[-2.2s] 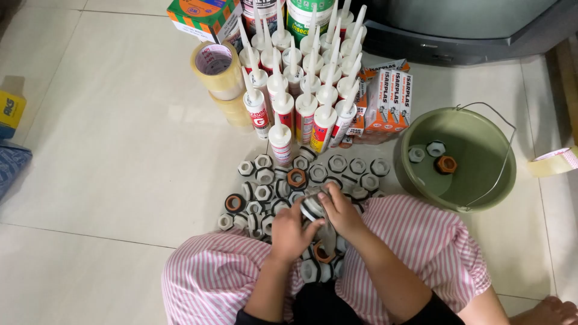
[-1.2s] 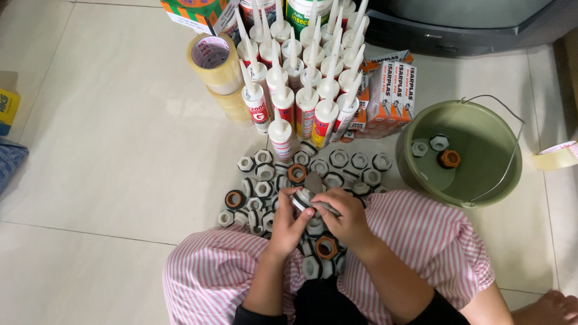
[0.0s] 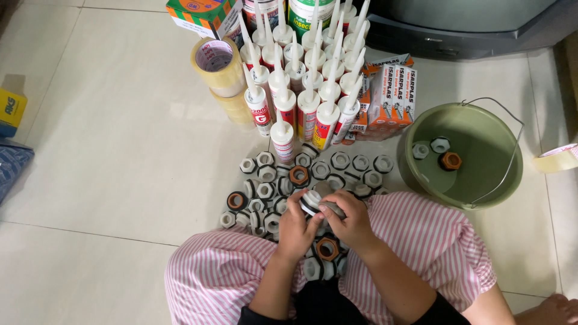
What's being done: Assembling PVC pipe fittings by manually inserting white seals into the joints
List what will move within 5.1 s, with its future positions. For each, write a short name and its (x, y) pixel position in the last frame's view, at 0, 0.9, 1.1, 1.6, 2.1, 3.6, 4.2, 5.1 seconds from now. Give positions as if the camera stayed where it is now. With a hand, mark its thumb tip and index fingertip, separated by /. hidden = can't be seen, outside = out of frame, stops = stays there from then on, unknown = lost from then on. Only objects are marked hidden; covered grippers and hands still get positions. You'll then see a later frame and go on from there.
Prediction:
gray wiping cloth: (329, 202) (343, 197) (344, 194) (327, 202) (320, 213) (395, 186) (362, 189) (342, 200)
white PVC fitting with black gasket: (311, 202) (330, 213) (331, 215) (303, 206) (297, 202) (423, 161) stops
left hand: (323, 213)/(303, 195) (335, 223)/(325, 204) (336, 223)/(323, 206) (285, 204)/(302, 192) (286, 205)/(292, 192) (326, 214)/(322, 201) (319, 212)/(313, 197) (331, 211)/(311, 187)
right hand: (322, 203)/(321, 201) (332, 193)/(335, 200) (343, 182)/(342, 186) (320, 197)/(316, 194) (311, 211)/(307, 205) (409, 158)/(422, 149) (372, 171)/(371, 167) (330, 195)/(327, 190)

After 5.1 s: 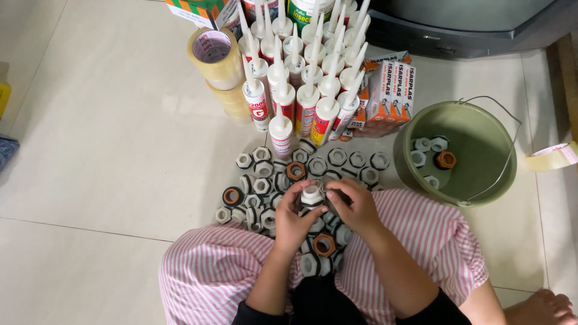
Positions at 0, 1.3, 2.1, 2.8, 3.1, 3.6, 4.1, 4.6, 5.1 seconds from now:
gray wiping cloth: (340, 196) (318, 191) (339, 206) (334, 227) (335, 231) (341, 237) (332, 200) (337, 221) (336, 222)
white PVC fitting with black gasket: (312, 196) (310, 199) (319, 206) (317, 219) (322, 221) (332, 224) (326, 213) (322, 204) (321, 202)
left hand: (328, 208)/(309, 183) (320, 202)/(313, 185) (320, 200)/(313, 194) (328, 206)/(323, 211) (332, 211)/(325, 215) (338, 216)/(340, 214) (343, 220)/(322, 227) (321, 208)/(327, 215) (333, 212)/(321, 211)
right hand: (328, 191)/(325, 186) (316, 198)/(313, 172) (360, 178)/(329, 179) (324, 189)/(314, 193) (322, 190)/(313, 191) (319, 194)/(313, 196) (329, 181)/(326, 178) (340, 175)/(328, 175) (331, 181)/(327, 182)

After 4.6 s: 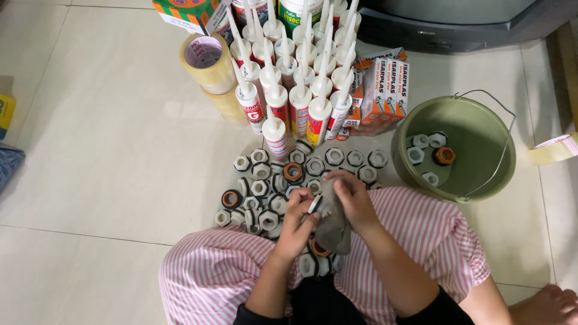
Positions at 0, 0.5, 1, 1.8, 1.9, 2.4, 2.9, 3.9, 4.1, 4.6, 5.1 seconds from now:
gray wiping cloth: (333, 221) (333, 222) (329, 226) (332, 223) (334, 225) (326, 220) (331, 219) (327, 227) (329, 227) (332, 216) (314, 196)
left hand: (316, 209)/(322, 216) (329, 213)/(317, 212) (324, 211)/(318, 210) (327, 214)/(322, 212) (330, 218)/(324, 212) (319, 213)/(321, 204) (322, 211)/(327, 198) (331, 224)/(318, 217) (330, 226)/(319, 217) (333, 224)/(322, 219) (317, 206)/(307, 210)
right hand: (335, 175)/(324, 176) (326, 181)/(324, 182) (322, 187)/(318, 181) (321, 190)/(321, 179) (326, 183)/(324, 177) (313, 197)/(308, 187) (323, 183)/(315, 180) (320, 190)/(316, 192) (318, 190)/(315, 190) (326, 177)/(333, 174) (314, 194)/(307, 178)

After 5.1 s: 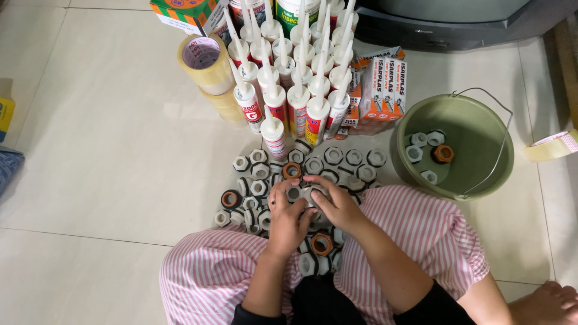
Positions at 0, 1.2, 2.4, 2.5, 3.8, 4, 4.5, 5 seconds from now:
gray wiping cloth: (313, 196) (311, 195) (333, 206) (328, 206) (322, 223) (324, 222) (384, 184) (347, 194)
white PVC fitting with black gasket: (309, 200) (304, 199) (315, 199) (313, 200) (302, 200) (306, 196) (391, 152) (354, 160)
left hand: (316, 206)/(307, 210) (308, 205)/(305, 207) (313, 208)/(317, 204) (320, 213)/(314, 211) (288, 198)/(303, 187) (290, 194)/(306, 185) (316, 200)/(312, 193) (328, 209)/(331, 188)
right hand: (314, 194)/(307, 179) (311, 195)/(301, 177) (340, 170)/(316, 173) (326, 183)/(309, 181) (306, 202)/(307, 187) (314, 194)/(310, 189) (419, 156)/(409, 154) (352, 168)/(362, 153)

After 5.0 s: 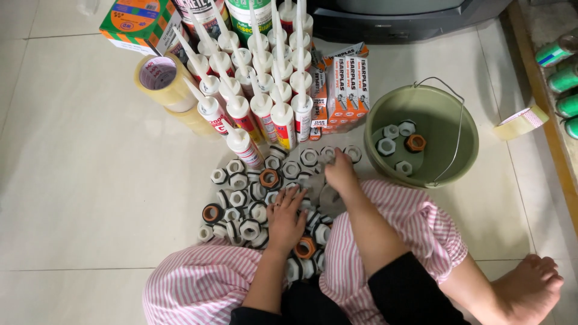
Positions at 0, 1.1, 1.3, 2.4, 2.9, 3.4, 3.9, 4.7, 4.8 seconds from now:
gray wiping cloth: (325, 191) (343, 153) (303, 183) (313, 226) (305, 225) (308, 225) (303, 227) (301, 219) (298, 216)
white PVC fitting with black gasket: (331, 156) (388, 159) stops
white PVC fitting with black gasket: hidden (294, 192) (285, 190) (291, 211) (274, 200) (295, 216) (272, 204) (278, 200) (282, 201)
left hand: (304, 209)/(305, 188) (287, 198)/(285, 183) (275, 195)/(275, 180) (304, 219)/(292, 200) (290, 203)/(268, 187) (307, 215)/(293, 200) (289, 205)/(268, 187) (288, 209)/(268, 184) (294, 213)/(280, 184)
right hand: (326, 165)/(335, 148) (357, 145)/(367, 125) (303, 186)/(308, 175) (280, 209)/(276, 199) (293, 198)/(296, 191) (287, 194)/(296, 186) (294, 203)/(298, 197) (283, 192)/(280, 182) (280, 196)/(278, 183)

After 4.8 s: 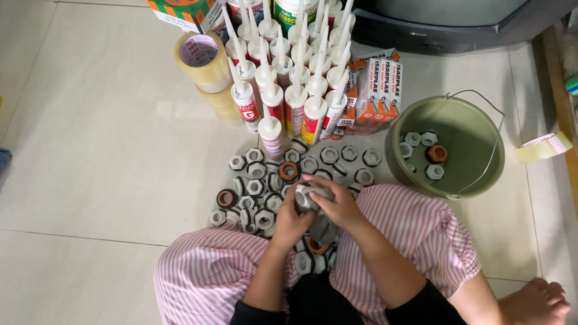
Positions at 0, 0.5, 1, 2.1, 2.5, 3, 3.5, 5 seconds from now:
gray wiping cloth: (321, 212) (326, 209) (326, 213) (326, 215) (327, 215) (331, 221) (334, 220) (330, 214)
white PVC fitting with black gasket: (305, 196) (309, 199) (308, 198) (307, 195) (317, 206) (311, 197) (317, 205) (309, 195)
left hand: (315, 209)/(304, 179) (317, 205)/(302, 177) (317, 206)/(298, 186) (312, 202)/(301, 176) (323, 213)/(315, 188) (318, 205)/(305, 179) (324, 216)/(313, 189) (317, 206)/(302, 182)
right hand: (306, 190)/(303, 177) (313, 184)/(313, 176) (315, 185)/(316, 178) (311, 182)/(310, 175) (310, 192)/(317, 189) (319, 186)/(313, 179) (312, 190)/(320, 177) (317, 179)/(318, 170)

